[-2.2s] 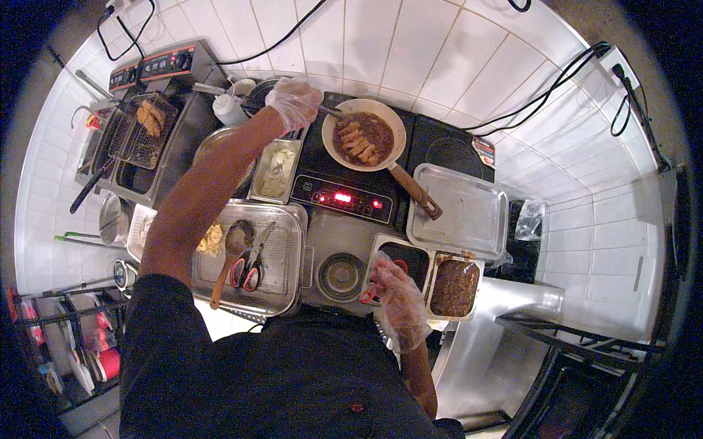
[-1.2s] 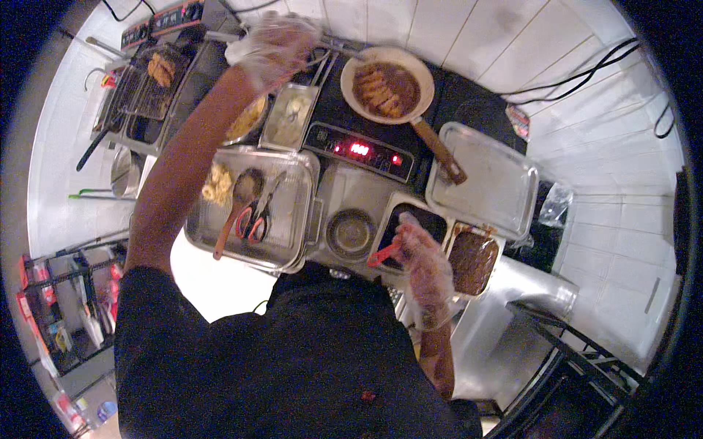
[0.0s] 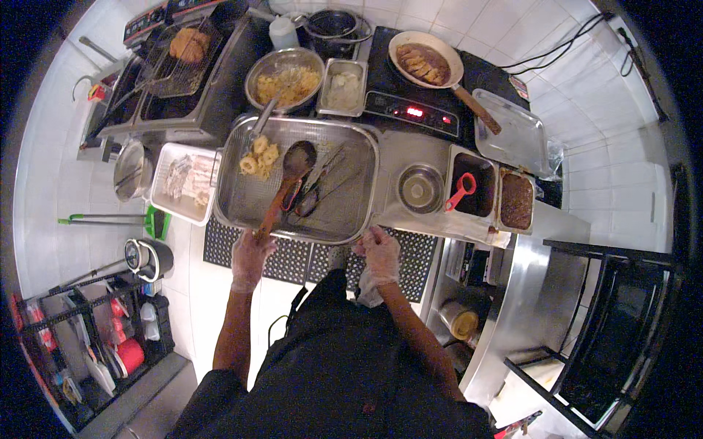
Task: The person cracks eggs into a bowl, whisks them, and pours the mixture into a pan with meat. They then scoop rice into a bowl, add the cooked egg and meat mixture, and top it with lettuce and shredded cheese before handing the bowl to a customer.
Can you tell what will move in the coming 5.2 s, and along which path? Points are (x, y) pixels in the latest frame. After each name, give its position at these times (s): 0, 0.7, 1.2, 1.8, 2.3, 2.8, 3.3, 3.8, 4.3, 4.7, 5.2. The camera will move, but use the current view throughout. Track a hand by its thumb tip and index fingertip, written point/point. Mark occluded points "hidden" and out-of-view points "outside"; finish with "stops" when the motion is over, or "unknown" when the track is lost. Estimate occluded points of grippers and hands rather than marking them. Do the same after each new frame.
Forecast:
white egg: hidden hidden hidden hidden hidden hidden hidden hidden (463, 359) (484, 349) (509, 347)
steel sliding cabinet door: hidden hidden (432, 234) (392, 244) (390, 245) (390, 245) (367, 213) (377, 216) hidden hidden hidden
left hand: (258, 232)/(263, 234) (394, 247)/(405, 237) (415, 210)/(427, 215) (410, 210)/(424, 215) (423, 213)/(432, 213) (422, 214)/(433, 213) (390, 211)/(386, 204) (412, 221)/(414, 215) (420, 230)/(423, 225) (432, 236)/(435, 228) (539, 218)/(544, 223)
right hand: (365, 234)/(363, 236) (448, 241)/(456, 237) (444, 217)/(462, 217) (388, 221)/(392, 210) (454, 185)/(456, 184) (458, 186)/(461, 182) (392, 272)/(396, 263) (413, 354)/(417, 346) (462, 358)/(462, 351) (482, 349)/(483, 342) (507, 346)/(512, 340)

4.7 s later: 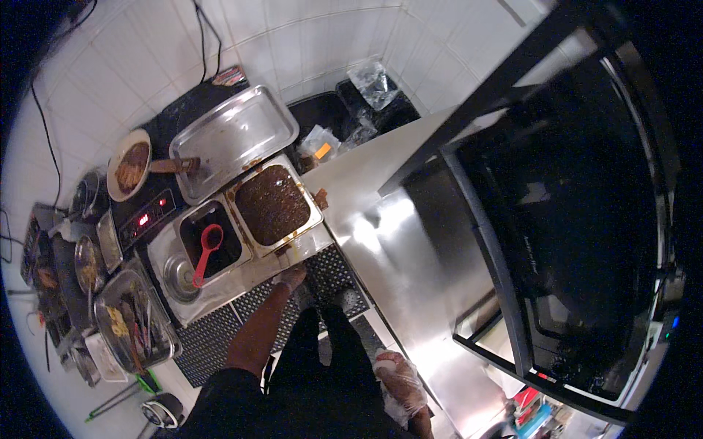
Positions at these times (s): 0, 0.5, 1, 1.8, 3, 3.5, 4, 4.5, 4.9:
metal tongs: (148, 324) (148, 324) (148, 324) (148, 324) (148, 324) (148, 324) (148, 304) (116, 308) (126, 287)
white egg: (384, 367) (408, 355) (370, 392) (361, 395) (396, 347) (272, 293) (159, 302) (147, 292) (147, 287)
clear plastic bag with orange label: (319, 146) (319, 146) (319, 146) (332, 151) (308, 150) hidden hidden hidden hidden
left hand: (297, 264)/(294, 256) (320, 194)/(342, 188) (302, 195)/(315, 218) (319, 133)/(328, 146) (278, 302)/(279, 291) (106, 378)/(107, 375) (157, 335)/(153, 327) (130, 338)/(110, 320) (144, 329)/(122, 301)
right hand: (378, 370)/(380, 358) (402, 358)/(409, 344) (370, 389)/(376, 382) (368, 392)/(369, 387) (400, 344)/(391, 332) (275, 283)/(261, 277) (154, 291)/(154, 287) (143, 295)/(149, 280) (146, 298)/(145, 276)

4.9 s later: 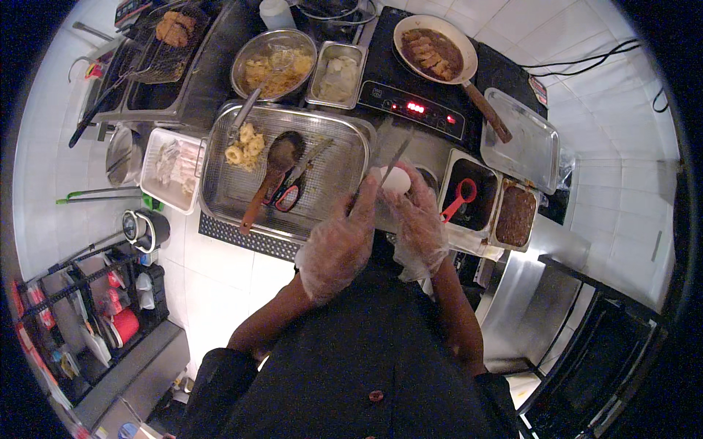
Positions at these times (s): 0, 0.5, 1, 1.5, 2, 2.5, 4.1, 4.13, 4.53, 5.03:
metal tongs: (384, 165) (351, 173) (312, 174) (312, 174) (312, 174) (312, 174) (312, 174) (312, 174) (308, 168) (297, 178)
small steel bowl: (423, 182) (423, 182) (423, 182) (423, 182) (423, 182) (423, 182) (423, 182) (423, 182) (423, 182) (401, 178)
white egg: (394, 181) (399, 179) (406, 191) (415, 188) (424, 182) (421, 186) hidden hidden hidden hidden
left hand: (363, 221)/(368, 174) (346, 213)/(345, 169) (396, 199)/(399, 173) (419, 194)/(417, 174) (427, 199)/(424, 175) (410, 191)/(428, 171) (311, 208)/(300, 205) (316, 212)/(306, 208) (301, 203)/(294, 186) (293, 204)/(286, 182)
right hand: (388, 191)/(395, 166) (394, 189)/(398, 165) (405, 196)/(403, 178) (415, 196)/(413, 182) (422, 196)/(427, 192) (424, 195)/(429, 170) (515, 205)/(522, 192) (504, 207)/(510, 195) (415, 229)/(416, 227) (390, 205)/(404, 205)

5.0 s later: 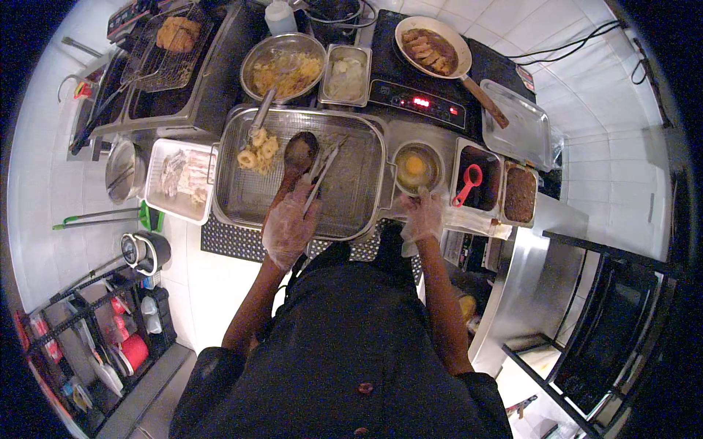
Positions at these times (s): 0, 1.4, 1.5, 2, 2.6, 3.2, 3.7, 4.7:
metal tongs: (320, 176) (458, 141) (462, 127) (483, 105) (465, 100) (439, 109) (459, 101) (440, 92)
small steel bowl: (417, 169) (488, 132) (491, 130) (480, 117) (460, 105) (441, 107) (442, 104) (434, 102)
left hand: (316, 203)/(307, 182) (433, 142)/(447, 129) (440, 147)/(451, 128) (473, 119)/(465, 120) (459, 121)/(453, 113) (432, 136)/(428, 115) (450, 112)/(444, 101) (419, 94)/(415, 92)
right hand: (403, 198)/(416, 197) (460, 151)/(457, 148) (461, 150)/(459, 148) (454, 143)/(454, 143) (442, 136)/(444, 139) (429, 133)/(431, 134) (428, 131)/(432, 133) (416, 130)/(419, 130)

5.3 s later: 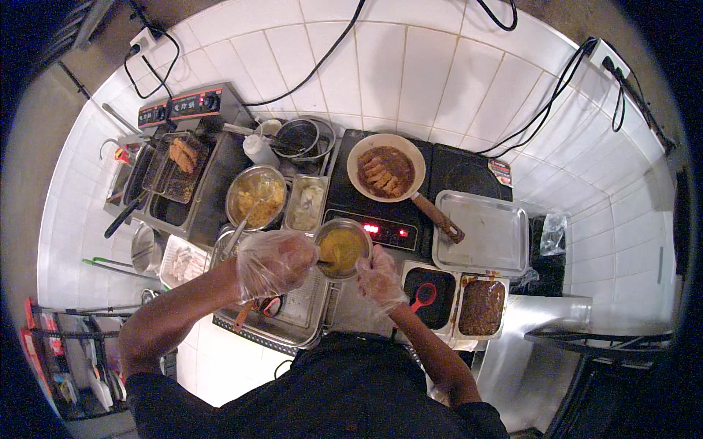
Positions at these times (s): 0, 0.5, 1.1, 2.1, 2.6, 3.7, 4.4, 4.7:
metal tongs: (322, 262) (328, 250) (333, 260) (336, 258) (322, 272) (314, 279) (292, 299) (292, 299)
small steel bowl: (342, 248) (347, 251) (349, 250) (348, 255) (347, 257) (349, 236) (391, 239) (382, 234)
left hand: (312, 268)/(307, 265) (321, 266)/(310, 267) (328, 246)/(329, 253) (323, 260)/(326, 249) (313, 273)/(315, 256) (298, 311)/(291, 290) (298, 271)/(328, 265) (359, 239)/(355, 226)
right hand: (360, 260)/(362, 259) (365, 263)/(366, 258) (364, 266)/(366, 259) (360, 267)/(362, 262) (358, 267)/(361, 262) (372, 251)/(376, 247) (411, 259)/(415, 253) (402, 249)/(403, 245)

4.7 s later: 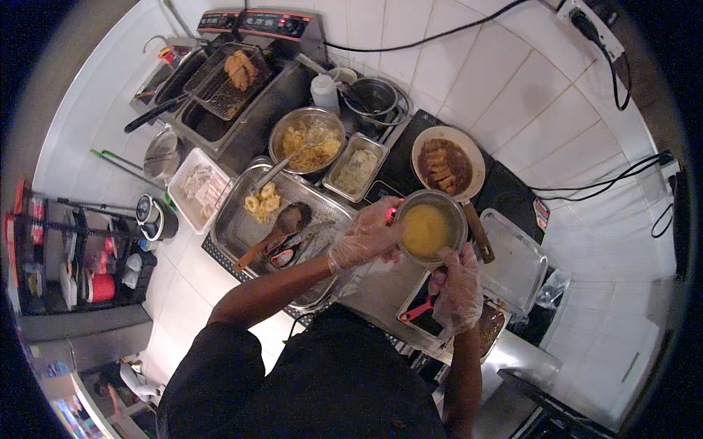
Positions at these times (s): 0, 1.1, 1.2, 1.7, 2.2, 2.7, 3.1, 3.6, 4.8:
small steel bowl: (429, 227) (450, 160) (452, 162) (433, 134) (432, 138) (432, 126) (427, 120) (429, 112) (452, 155)
left hand: (407, 224)/(404, 209) (438, 153)/(450, 142) (441, 156)/(450, 148) (425, 125)/(417, 124) (421, 130)/(419, 127) (421, 117)/(415, 118) (416, 111)/(412, 113) (417, 104)/(410, 104) (441, 146)/(441, 140)
right hand: (444, 250)/(445, 246) (467, 371)/(464, 364) (466, 371)/(462, 365) (464, 367)/(460, 362) (471, 373)/(468, 366) (466, 377)/(465, 368) (466, 375)/(463, 369) (467, 373)/(466, 367) (472, 369)/(468, 363)

